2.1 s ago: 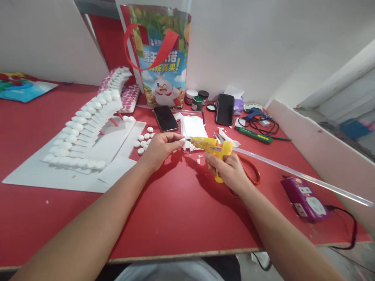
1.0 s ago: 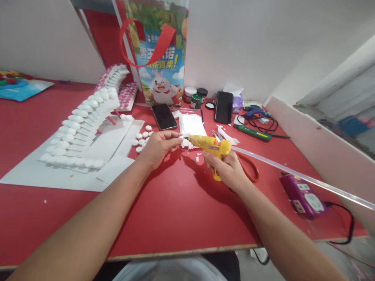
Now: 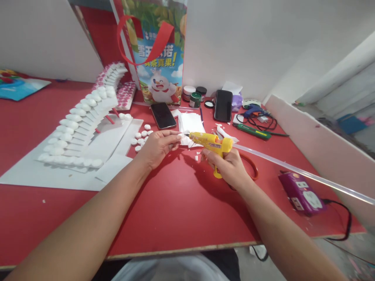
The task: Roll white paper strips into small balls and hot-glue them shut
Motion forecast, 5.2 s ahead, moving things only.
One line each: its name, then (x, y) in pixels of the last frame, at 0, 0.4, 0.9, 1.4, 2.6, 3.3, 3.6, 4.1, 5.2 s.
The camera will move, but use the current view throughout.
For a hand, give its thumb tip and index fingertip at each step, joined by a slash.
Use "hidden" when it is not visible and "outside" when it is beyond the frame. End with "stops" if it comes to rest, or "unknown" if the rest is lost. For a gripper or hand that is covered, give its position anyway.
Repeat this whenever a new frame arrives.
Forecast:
small white paper roll: (183, 137) (184, 138) (184, 139) (183, 136) (182, 138) (183, 139) (183, 139) (186, 140) (190, 140)
yellow hot glue gun: (213, 143) (214, 143) (213, 143) (217, 142) (214, 144) (218, 141) (249, 130) (263, 142) (263, 142)
left hand: (186, 138)/(183, 137) (186, 139)/(184, 137) (187, 140)/(185, 138) (185, 138)/(182, 137) (181, 137)/(179, 138) (183, 139)/(179, 141) (183, 139)/(180, 140) (184, 141)/(184, 139) (191, 142)/(190, 140)
right hand: (204, 150)/(208, 162) (205, 148)/(214, 161) (204, 150)/(213, 162) (206, 148)/(214, 161) (205, 150)/(211, 164) (208, 147)/(214, 161) (238, 135)/(237, 148) (252, 143)/(258, 155) (198, 134)/(194, 137)

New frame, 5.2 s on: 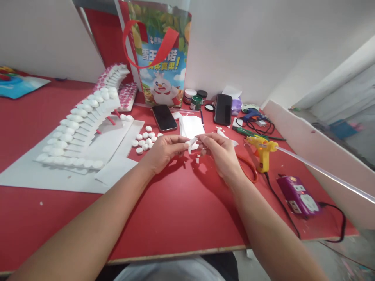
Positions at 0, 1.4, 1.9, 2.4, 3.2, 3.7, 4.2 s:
left hand: (193, 145)/(193, 143) (195, 150)/(194, 147) (197, 150)/(194, 148) (198, 149)/(194, 149) (197, 147)/(190, 148) (196, 147)/(188, 148) (193, 146)/(186, 148)
right hand: (201, 138)/(196, 140) (197, 146)/(194, 146) (195, 147)/(193, 149) (196, 146)/(193, 148) (194, 147)/(190, 149) (199, 152)/(186, 150) (197, 151)/(185, 147)

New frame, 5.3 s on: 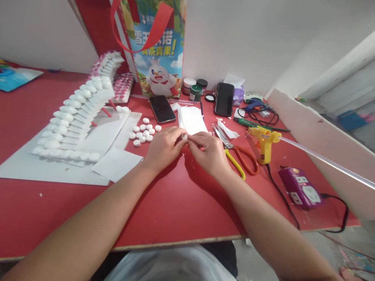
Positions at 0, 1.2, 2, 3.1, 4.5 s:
left hand: (188, 137)/(187, 138) (191, 133)/(180, 137) (195, 136)/(187, 129) (192, 132)/(191, 135) (186, 127)/(183, 135)
right hand: (190, 142)/(181, 141) (184, 139)/(190, 143) (189, 138)/(190, 135) (192, 135)/(192, 136) (255, 144)/(261, 150)

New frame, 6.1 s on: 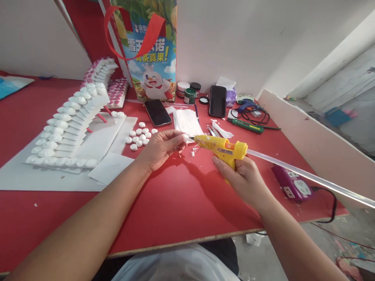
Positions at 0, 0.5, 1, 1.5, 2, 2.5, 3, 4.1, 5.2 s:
yellow hot glue gun: (224, 148) (225, 147) (224, 149) (264, 134) (260, 138) stops
right hand: (213, 158)/(228, 174) (213, 158)/(228, 174) (212, 160)/(230, 176) (250, 138)/(255, 145) (249, 153)/(258, 152) (205, 131)/(188, 127) (196, 138)/(190, 132) (199, 139)/(183, 138) (187, 142)/(180, 136)

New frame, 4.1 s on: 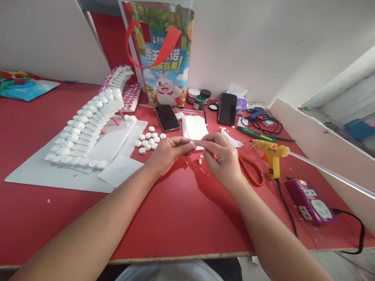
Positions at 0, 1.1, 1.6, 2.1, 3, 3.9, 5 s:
small white paper roll: (193, 144) (189, 144) (195, 145) (196, 146) (192, 141) (195, 140) (203, 149)
scissors with yellow and red handles: (243, 161) (243, 161) (243, 161) (243, 161) (234, 159) (247, 176) (222, 174)
left hand: (198, 144)/(195, 145) (192, 143)/(192, 144) (195, 148)/(197, 145) (195, 146)/(197, 147) (194, 141)/(192, 141) (193, 142)/(193, 137) (205, 151)/(200, 148)
right hand: (208, 148)/(191, 145) (195, 149)/(188, 143) (195, 145)/(195, 147) (196, 147)/(194, 148) (242, 173)/(238, 160) (235, 179)/(244, 172) (201, 181)/(219, 168)

